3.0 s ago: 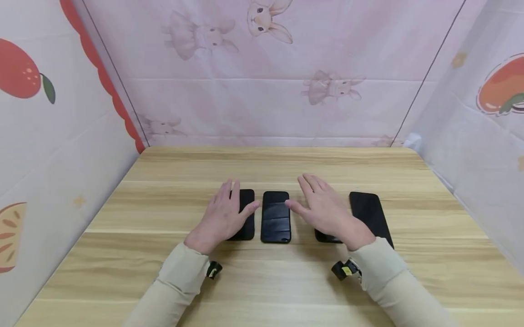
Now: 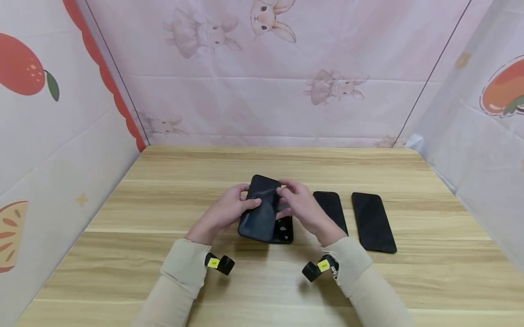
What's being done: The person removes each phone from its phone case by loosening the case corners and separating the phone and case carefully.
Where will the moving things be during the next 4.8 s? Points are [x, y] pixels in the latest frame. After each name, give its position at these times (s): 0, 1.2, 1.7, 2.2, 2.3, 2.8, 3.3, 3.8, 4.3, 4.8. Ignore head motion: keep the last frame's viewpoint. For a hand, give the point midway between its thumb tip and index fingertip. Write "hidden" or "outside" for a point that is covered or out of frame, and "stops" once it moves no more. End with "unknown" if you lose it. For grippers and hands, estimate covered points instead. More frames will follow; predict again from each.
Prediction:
pink-edged smartphone: [261, 208] [277, 213] [274, 210] [267, 201] [265, 198] [262, 189] [263, 188] [263, 189] [262, 187] [266, 187]
left hand: [256, 193] [274, 199] [271, 197] [261, 186] [259, 185] [252, 179] [255, 182] [254, 182] [253, 181] [257, 182]
right hand: [271, 185] [290, 183] [291, 180] [276, 189] [273, 193] [267, 201] [269, 203] [269, 201] stops

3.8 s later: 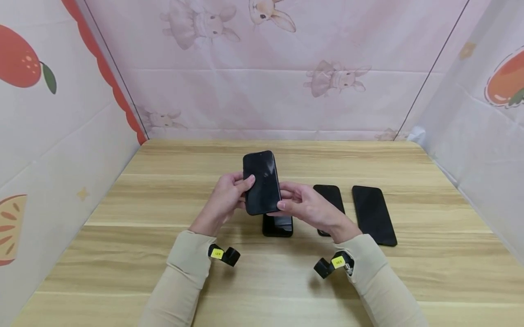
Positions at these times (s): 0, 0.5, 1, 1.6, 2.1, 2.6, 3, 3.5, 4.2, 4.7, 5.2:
pink-edged smartphone: [262, 183] [261, 181] [265, 181] [263, 181] [262, 181] [263, 183] [263, 183] [267, 180] [275, 165] stops
black phone case: hidden [264, 183] [268, 183] [266, 183] [263, 183] [261, 185] [259, 185] [252, 182] [234, 187] [230, 199] [229, 207]
left hand: [252, 176] [252, 175] [256, 176] [255, 177] [255, 181] [253, 182] [252, 180] [251, 178] [223, 180] [221, 191] [216, 204]
right hand: [268, 195] [268, 196] [271, 193] [271, 183] [270, 192] [272, 191] [271, 191] [275, 187] [282, 170] [277, 168] [278, 171]

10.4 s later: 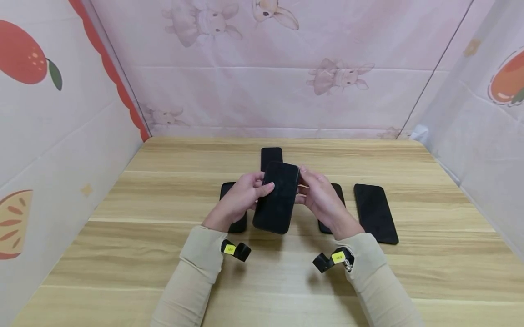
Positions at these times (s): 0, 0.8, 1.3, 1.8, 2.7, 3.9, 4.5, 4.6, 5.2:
black smartphone: [277, 197] [267, 180] [266, 179] [267, 179] [271, 179] [270, 178] [276, 174] [278, 174] [297, 164]
black phone case: hidden hidden hidden hidden [273, 181] [266, 182] [264, 180] [261, 178] [269, 189]
left hand: [271, 180] [256, 170] [256, 169] [256, 170] [260, 170] [256, 172] [262, 172] [260, 172] [258, 183]
right hand: [289, 172] [275, 192] [275, 193] [276, 190] [274, 194] [278, 183] [287, 180] [288, 179] [306, 169]

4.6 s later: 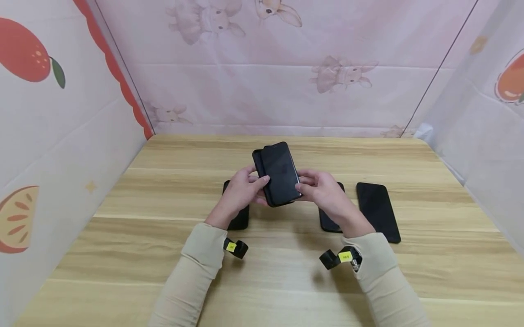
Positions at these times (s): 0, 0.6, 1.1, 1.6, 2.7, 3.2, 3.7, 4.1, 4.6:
black smartphone: [281, 174] [301, 164] [304, 160] [301, 162] stops
black phone case: [264, 178] [273, 189] [277, 201] [275, 206] stops
left hand: [263, 171] [260, 182] [265, 193] [265, 201] [262, 194] [280, 181] [298, 186] [304, 191] [310, 194]
right hand: [291, 178] [309, 169] [309, 164] [306, 165] [313, 160] [323, 172] [331, 186] [333, 190] [333, 191]

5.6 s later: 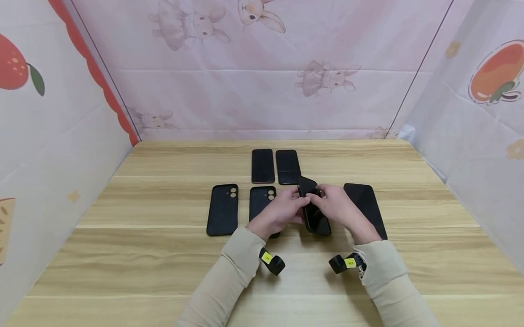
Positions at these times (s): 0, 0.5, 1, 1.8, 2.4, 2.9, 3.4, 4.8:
smartphone in black case: [314, 206] [305, 203] [300, 212] [295, 213] [290, 212] [289, 215] [288, 215] [289, 209]
left hand: [308, 194] [297, 190] [293, 198] [290, 196] [287, 196] [288, 200] [285, 199] [285, 190]
right hand: [307, 192] [310, 179] [306, 183] [305, 180] [301, 183] [301, 190] [300, 190] [300, 181]

